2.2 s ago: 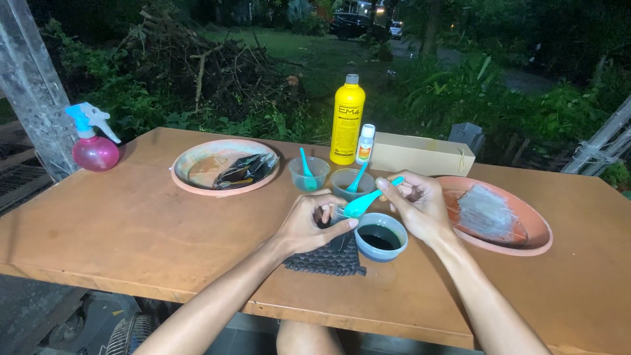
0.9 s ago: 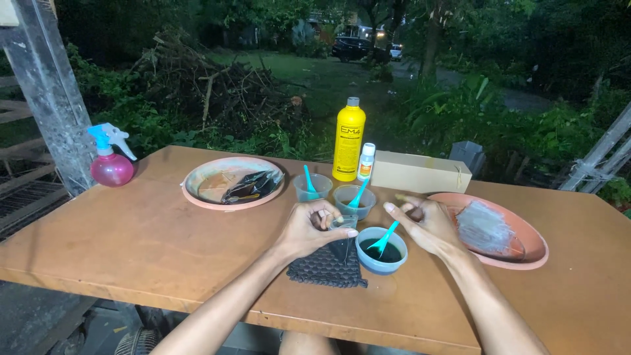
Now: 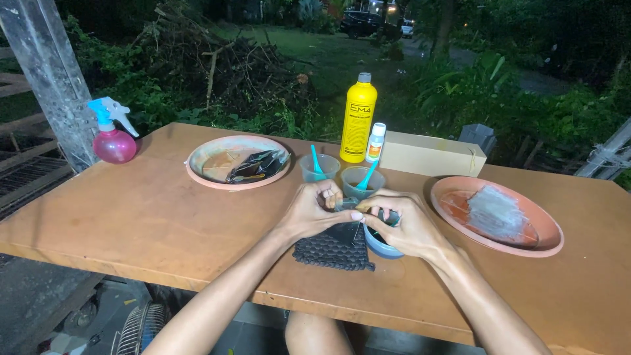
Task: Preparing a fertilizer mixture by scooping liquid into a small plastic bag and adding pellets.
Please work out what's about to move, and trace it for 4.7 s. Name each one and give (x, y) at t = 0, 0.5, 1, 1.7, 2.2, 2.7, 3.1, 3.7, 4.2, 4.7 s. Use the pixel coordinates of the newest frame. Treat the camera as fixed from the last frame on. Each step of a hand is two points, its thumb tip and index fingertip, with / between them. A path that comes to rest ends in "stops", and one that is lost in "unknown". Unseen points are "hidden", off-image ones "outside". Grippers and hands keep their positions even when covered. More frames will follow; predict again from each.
left hand: (359, 217)/(341, 205) (347, 217)/(347, 186) (340, 213)/(341, 187) (350, 217)/(351, 191) (350, 220)/(350, 182) (349, 217)/(352, 180) (349, 217)/(352, 179) (339, 211)/(339, 174) stops
right hand: (364, 217)/(354, 211) (373, 212)/(365, 207) (373, 213)/(370, 207) (366, 212)/(358, 201) (373, 213)/(367, 196) (365, 218)/(362, 192) (366, 215)/(361, 195) (371, 216)/(365, 198) stops

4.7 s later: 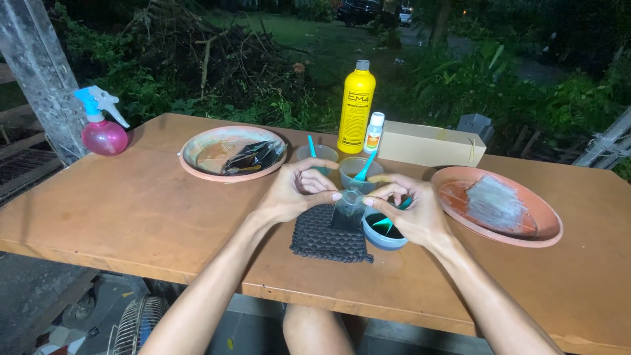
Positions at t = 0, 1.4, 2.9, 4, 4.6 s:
teal plastic soup spoon: (388, 220) (388, 220) (395, 209) (394, 206) (404, 192)
left hand: (340, 201)/(340, 167) (351, 218)/(343, 205) (355, 216)/(340, 204) stops
right hand: (366, 201)/(366, 185) (369, 207)/(366, 193) (396, 199)/(399, 202) (401, 181)/(400, 193) (414, 168)/(412, 178)

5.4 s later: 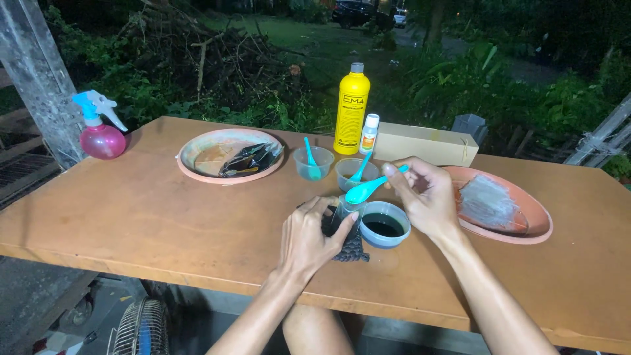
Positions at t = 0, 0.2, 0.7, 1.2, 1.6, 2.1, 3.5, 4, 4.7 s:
teal plastic soup spoon: (372, 186) (397, 175) (386, 204) (386, 205) (387, 207) (401, 192) (398, 196) (391, 202) (390, 204)
right hand: (388, 168)/(388, 181) (421, 152)/(411, 165) (398, 177)/(393, 192) (394, 180)/(391, 195) (401, 183)/(395, 198) (416, 171)/(409, 181) (415, 167)/(406, 182) (403, 172)/(397, 189) (400, 178)/(394, 191)

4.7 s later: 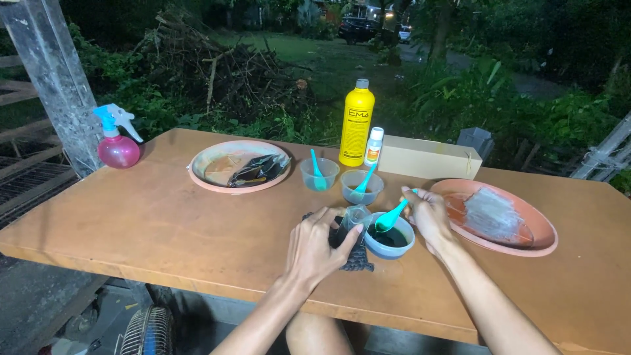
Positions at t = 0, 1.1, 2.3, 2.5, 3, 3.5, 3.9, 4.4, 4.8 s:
teal plastic soup spoon: (394, 214) (394, 183) (392, 212) (397, 208) (394, 197) (372, 199) (390, 209) (386, 216) (392, 210)
right hand: (405, 189)/(399, 201) (414, 153)/(403, 169) (400, 184)/(398, 200) (405, 183)/(401, 194) (411, 172)/(404, 182) (390, 169)/(383, 179) (399, 181)/(398, 197) (389, 187)/(391, 207) (401, 183)/(397, 196)

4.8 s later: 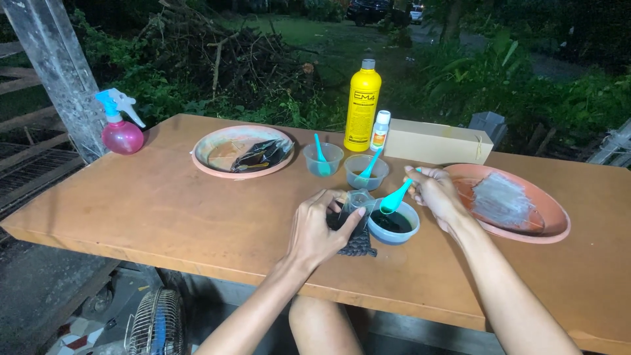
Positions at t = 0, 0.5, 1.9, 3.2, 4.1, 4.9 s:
teal plastic soup spoon: (398, 195) (393, 176) (389, 203) (406, 184) (379, 182) (393, 198)
right hand: (407, 168)/(403, 181) (410, 148)/(402, 162) (396, 169)/(395, 190) (422, 158)/(415, 170) (398, 150)/(392, 164) (400, 166)/(399, 186)

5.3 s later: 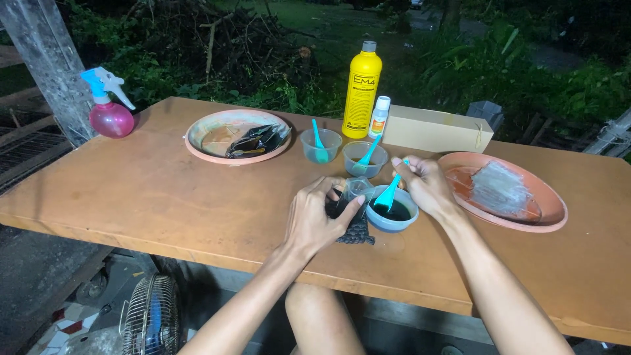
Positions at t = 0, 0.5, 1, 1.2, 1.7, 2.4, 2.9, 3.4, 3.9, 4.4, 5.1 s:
teal plastic soup spoon: (389, 190) (405, 175) (378, 170) (393, 163) (396, 184) (400, 183) (397, 169) (399, 159) (393, 187) (393, 192) (404, 177)
right hand: (396, 158)/(396, 180) (422, 150)/(414, 161) (399, 137)/(392, 152) (418, 133)/(407, 148) (406, 154)/(403, 173) (413, 157)/(406, 169) (416, 144)/(408, 157) (426, 130)/(414, 145) (402, 157)/(400, 177) (399, 165)/(397, 183) (421, 151)/(413, 163)

